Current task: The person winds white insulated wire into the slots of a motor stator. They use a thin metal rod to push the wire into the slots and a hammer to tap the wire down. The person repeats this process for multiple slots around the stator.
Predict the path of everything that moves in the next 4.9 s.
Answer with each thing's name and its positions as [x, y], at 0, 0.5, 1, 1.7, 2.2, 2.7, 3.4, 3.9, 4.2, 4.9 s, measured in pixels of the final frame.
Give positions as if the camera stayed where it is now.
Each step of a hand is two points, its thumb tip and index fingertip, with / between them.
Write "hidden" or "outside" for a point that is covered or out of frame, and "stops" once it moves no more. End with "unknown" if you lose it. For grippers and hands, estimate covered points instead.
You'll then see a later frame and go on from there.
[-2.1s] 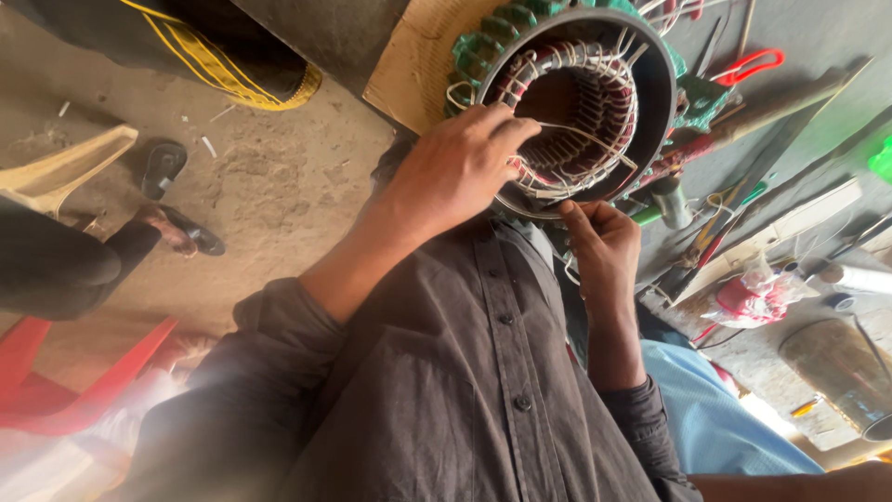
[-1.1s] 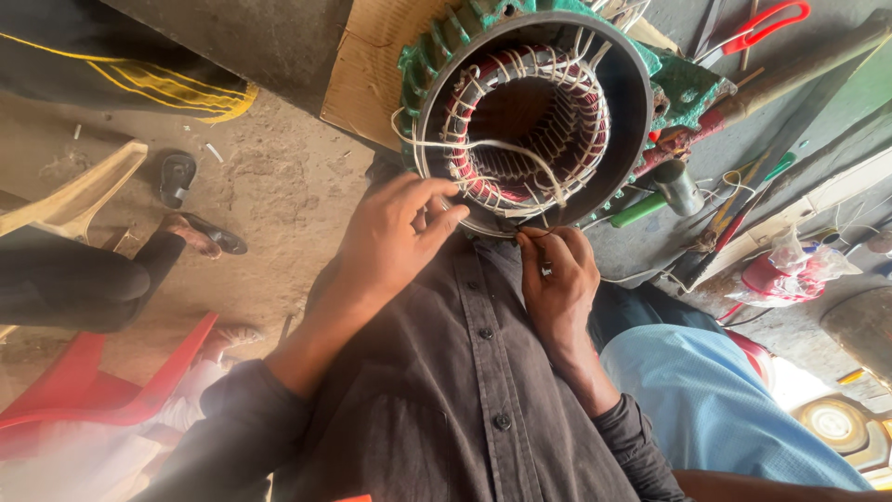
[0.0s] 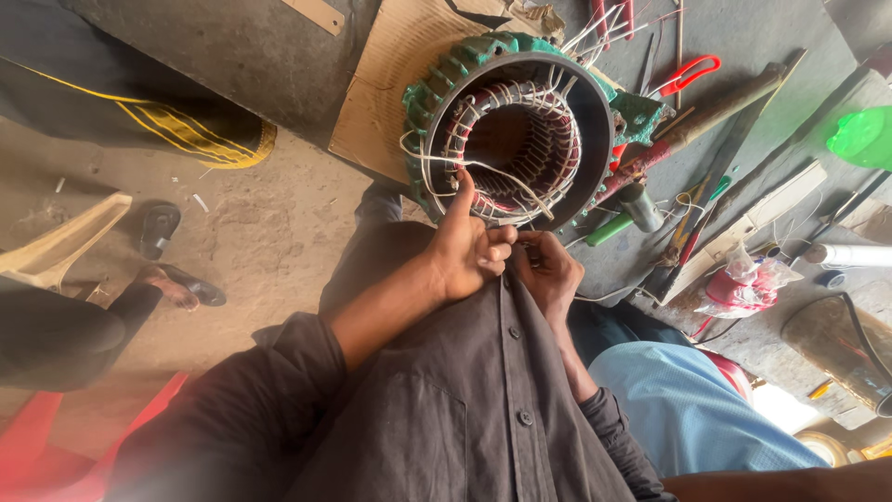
white binding cord: [467, 163] [467, 163] [467, 163] [453, 157] [435, 148] [563, 130] [511, 186] [508, 174] [509, 202] [525, 228]
left hand: [456, 167]/[513, 215] [442, 170]/[483, 224] [449, 168]/[508, 188] [515, 227]/[499, 216] [482, 173]/[478, 175] [520, 225]/[481, 221] [515, 221]/[505, 199] [502, 208]/[498, 204] [506, 217]/[494, 178] [512, 208]/[503, 190]
right hand: [520, 246]/[523, 237] [547, 251]/[538, 231] [501, 173]/[516, 172] [585, 101]/[581, 88] [594, 44]/[594, 41] unknown

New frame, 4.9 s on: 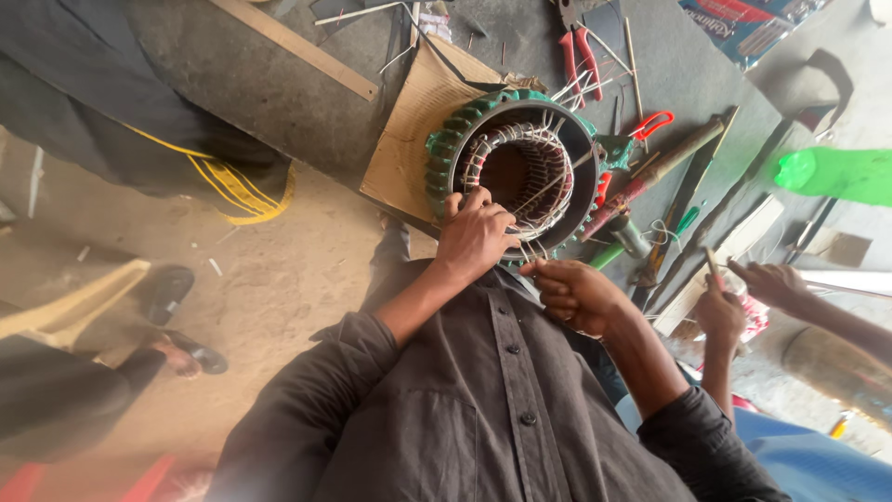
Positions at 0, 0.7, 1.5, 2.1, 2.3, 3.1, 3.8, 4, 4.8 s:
white binding cord: [532, 251] [524, 235] [491, 226] [523, 226] [521, 231] [502, 266] [530, 162] [573, 137] [523, 223]
left hand: [518, 240]/[508, 226] [507, 205]/[507, 143] [490, 190]/[499, 158] [511, 223]/[501, 210] [515, 227]/[507, 216] [519, 228]/[518, 225] [515, 231]/[511, 223] [514, 232]/[509, 222] [523, 239]/[507, 227]
right hand: [545, 251]/[530, 258] [519, 152]/[514, 176] [506, 163]/[503, 196] [497, 241]/[498, 250] [521, 256]/[510, 269] [486, 344]/[490, 324] [557, 129]/[545, 127] [645, 39]/[650, 28] [514, 207]/[524, 201]

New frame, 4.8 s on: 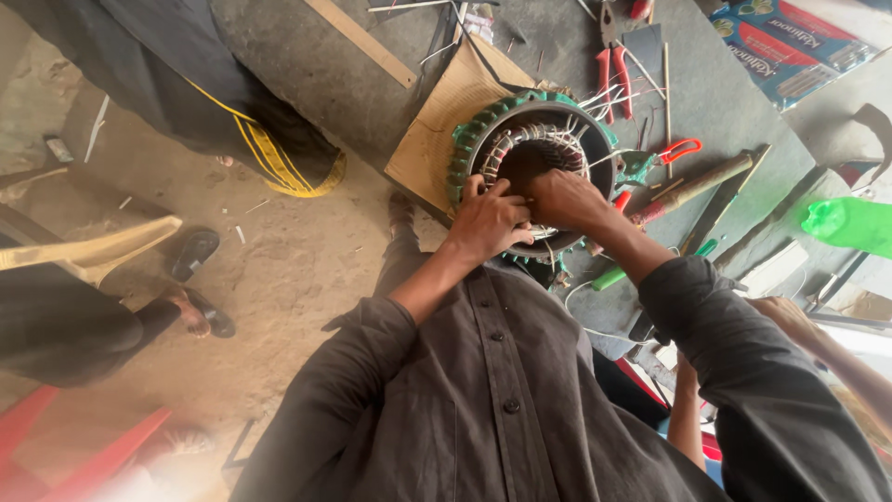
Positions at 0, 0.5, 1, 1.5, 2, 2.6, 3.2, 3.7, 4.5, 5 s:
green-handled hammer: [612, 276] [612, 276] [612, 276] [612, 276] [612, 276] [612, 276] [612, 276] [612, 276] [627, 265] [569, 275]
white binding cord: [537, 227] [543, 225] [601, 170] [597, 173] [597, 167] [571, 151] [577, 140] [588, 142] [556, 179] [558, 175]
left hand: [533, 242]/[520, 228] [529, 247]/[521, 226] [529, 241]/[520, 217] [513, 250]/[506, 237] [514, 238]/[507, 236] [553, 162]/[547, 188] [567, 129]/[549, 168] [590, 145]/[570, 178] [527, 199]/[502, 198] [538, 200]/[500, 200]
right hand: [530, 212]/[541, 207] [541, 223]/[543, 229] [536, 175]/[533, 180] [545, 171]/[545, 195] [534, 164]/[541, 191] [579, 199]/[590, 177] [540, 225]/[537, 213] [542, 237]/[537, 220] [608, 250]/[632, 267] [575, 288]/[565, 292]

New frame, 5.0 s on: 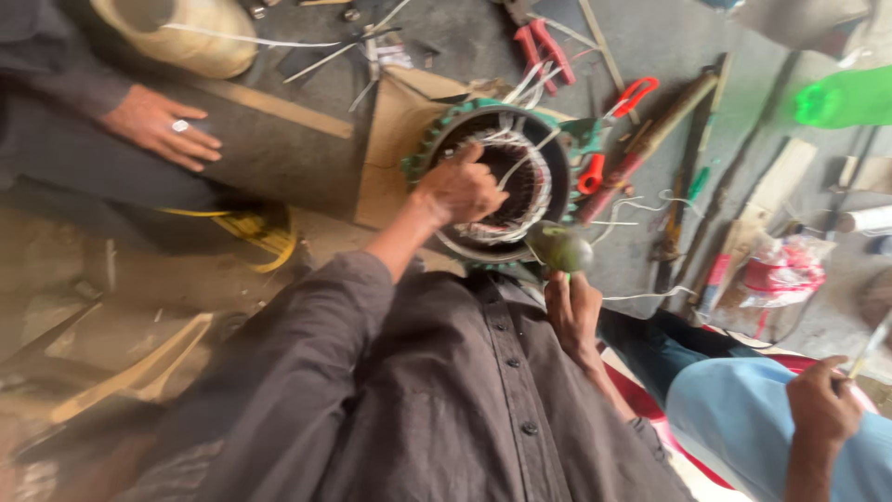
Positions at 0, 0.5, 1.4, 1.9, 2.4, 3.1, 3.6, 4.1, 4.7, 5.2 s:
green-handled hammer: [560, 259] [553, 258] [522, 183] [685, 179] [641, 221] stops
white binding cord: [517, 165] [521, 162] [545, 225] [544, 202] [513, 206] [472, 148] [497, 147] [514, 167] [509, 194] [523, 187]
thin metal rod: hidden hidden hidden hidden hidden [710, 159] [535, 247] [531, 246] [521, 247] [528, 245]
left hand: [506, 196]/[470, 208] [505, 182]/[485, 194] [556, 290]/[524, 240] [556, 266]/[522, 242] [537, 246]/[505, 237] [445, 144]/[452, 171] [468, 141]/[477, 174] [496, 155]/[505, 184] [505, 163]/[516, 185] [511, 162]/[518, 186]
right hand: [569, 271]/[562, 277] [532, 264]/[530, 262] [532, 163]/[543, 201] [668, 179]/[692, 174] [540, 245]/[530, 211] [704, 250]/[697, 238] [544, 262]/[542, 255] [548, 250]/[548, 247] [527, 251]/[527, 246] [533, 242]/[535, 246]

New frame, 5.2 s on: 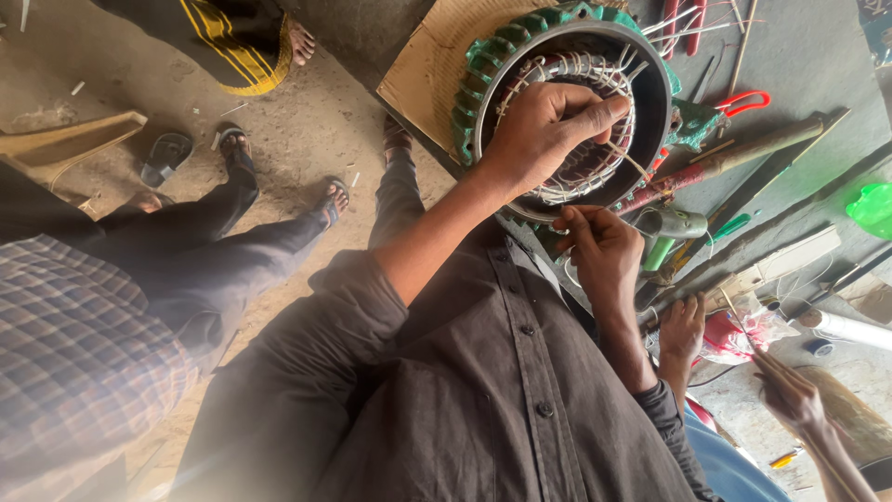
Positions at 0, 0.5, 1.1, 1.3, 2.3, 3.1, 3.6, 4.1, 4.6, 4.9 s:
white binding cord: [613, 145] [605, 150] [572, 169] [570, 174] [532, 127] [520, 119] stops
left hand: [621, 107]/[602, 141] [617, 102]/[600, 140] [600, 110]/[579, 149] [594, 114]/[571, 153] [539, 153]/[509, 127] [489, 165]/[555, 204] [473, 178]/[547, 207] [485, 165]/[541, 204] [484, 154]/[544, 180] [578, 205]/[572, 213]
right hand: [569, 208]/[565, 213] [568, 214]/[565, 215] [550, 234]/[555, 221] [550, 233]/[554, 223] [554, 221]/[556, 216] [567, 223]/[570, 209] [568, 234]/[575, 213] [581, 232]/[576, 220] [543, 155]/[541, 154] [548, 156]/[550, 159]

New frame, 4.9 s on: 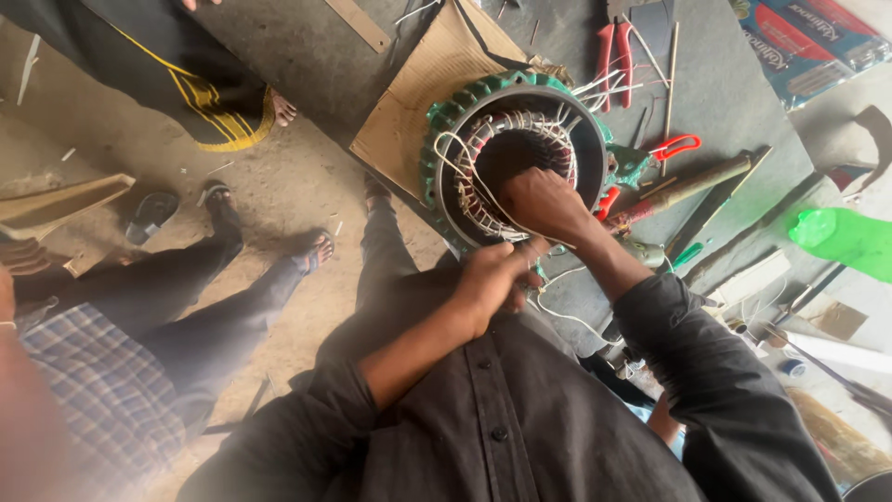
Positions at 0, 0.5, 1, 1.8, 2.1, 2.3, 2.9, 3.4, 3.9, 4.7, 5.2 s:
white binding cord: [471, 167] [498, 200] [506, 203] [527, 179] [535, 156] [536, 159] [533, 163] [535, 160] [522, 225] [530, 188] [558, 150]
left hand: [534, 244]/[533, 251] [553, 283]/[530, 282] [517, 210]/[526, 196] [518, 253]/[504, 217] [522, 238]/[501, 215] [519, 237]/[500, 220] [511, 248]/[507, 218] [510, 253]/[505, 231] [509, 253]/[506, 229] [523, 235]/[509, 224] [514, 226]/[510, 226]
right hand: [509, 201]/[511, 204] [589, 112]/[594, 105] [522, 197]/[506, 181] [535, 154]/[526, 141] [531, 227]/[529, 213] [525, 235]/[521, 223] [517, 235]/[533, 219] [527, 203]/[517, 179] [516, 192]/[522, 188] [552, 152]/[547, 139] [519, 209]/[518, 209]

